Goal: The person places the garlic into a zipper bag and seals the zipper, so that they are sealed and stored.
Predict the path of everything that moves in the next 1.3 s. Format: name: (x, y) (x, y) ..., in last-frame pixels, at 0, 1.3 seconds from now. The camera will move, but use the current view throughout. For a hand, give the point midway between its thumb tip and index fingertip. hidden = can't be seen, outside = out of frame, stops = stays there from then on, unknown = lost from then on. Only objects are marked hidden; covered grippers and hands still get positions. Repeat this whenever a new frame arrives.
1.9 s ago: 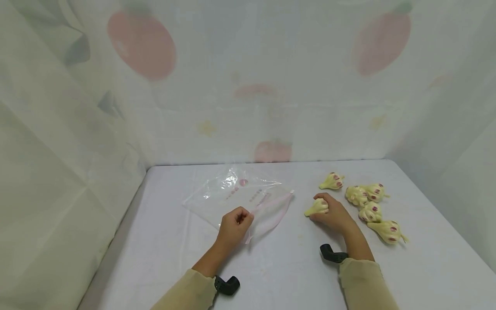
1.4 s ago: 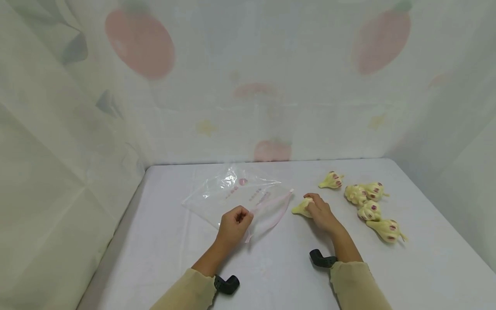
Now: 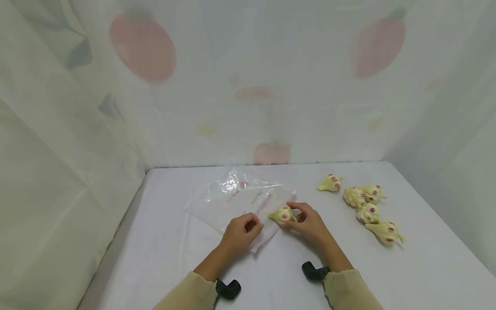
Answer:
garlic bulb with purple marks: (284, 215) (271, 213)

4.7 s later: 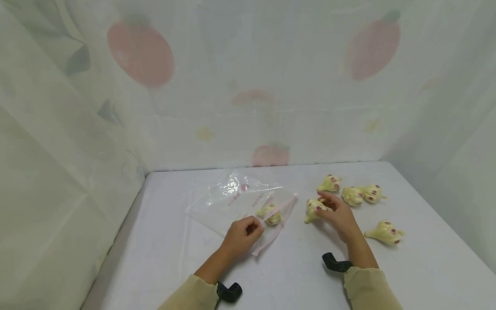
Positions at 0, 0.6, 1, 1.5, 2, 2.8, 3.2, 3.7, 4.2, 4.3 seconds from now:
garlic bulb with purple marks: (315, 209) (313, 215) (309, 215) (296, 218) (286, 220) (277, 223) (271, 221) (267, 217) stops
right hand: (312, 203) (309, 212) (304, 211) (291, 215) (280, 219) (278, 222) (273, 222) (270, 224) (303, 204) (315, 200)

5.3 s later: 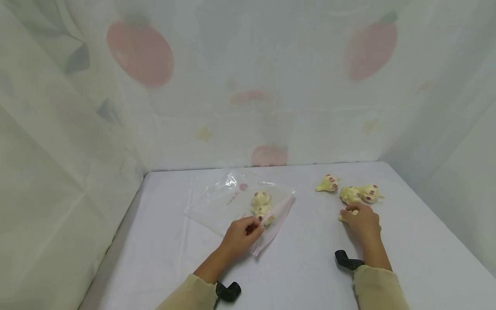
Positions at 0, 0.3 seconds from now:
garlic bulb with purple marks: (352, 215) (338, 213)
right hand: (340, 211) (324, 211)

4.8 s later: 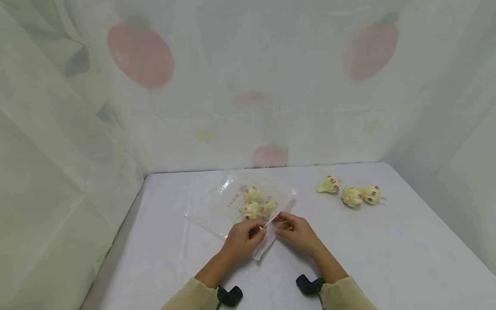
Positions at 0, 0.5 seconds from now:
right hand: (269, 224) (290, 210)

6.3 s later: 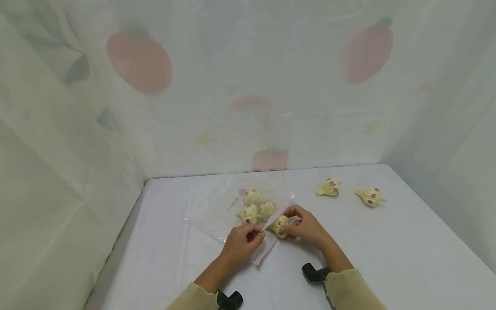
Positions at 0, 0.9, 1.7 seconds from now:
garlic bulb with purple marks: (281, 226) (262, 223) (254, 219)
right hand: (277, 224) (267, 230) (269, 229)

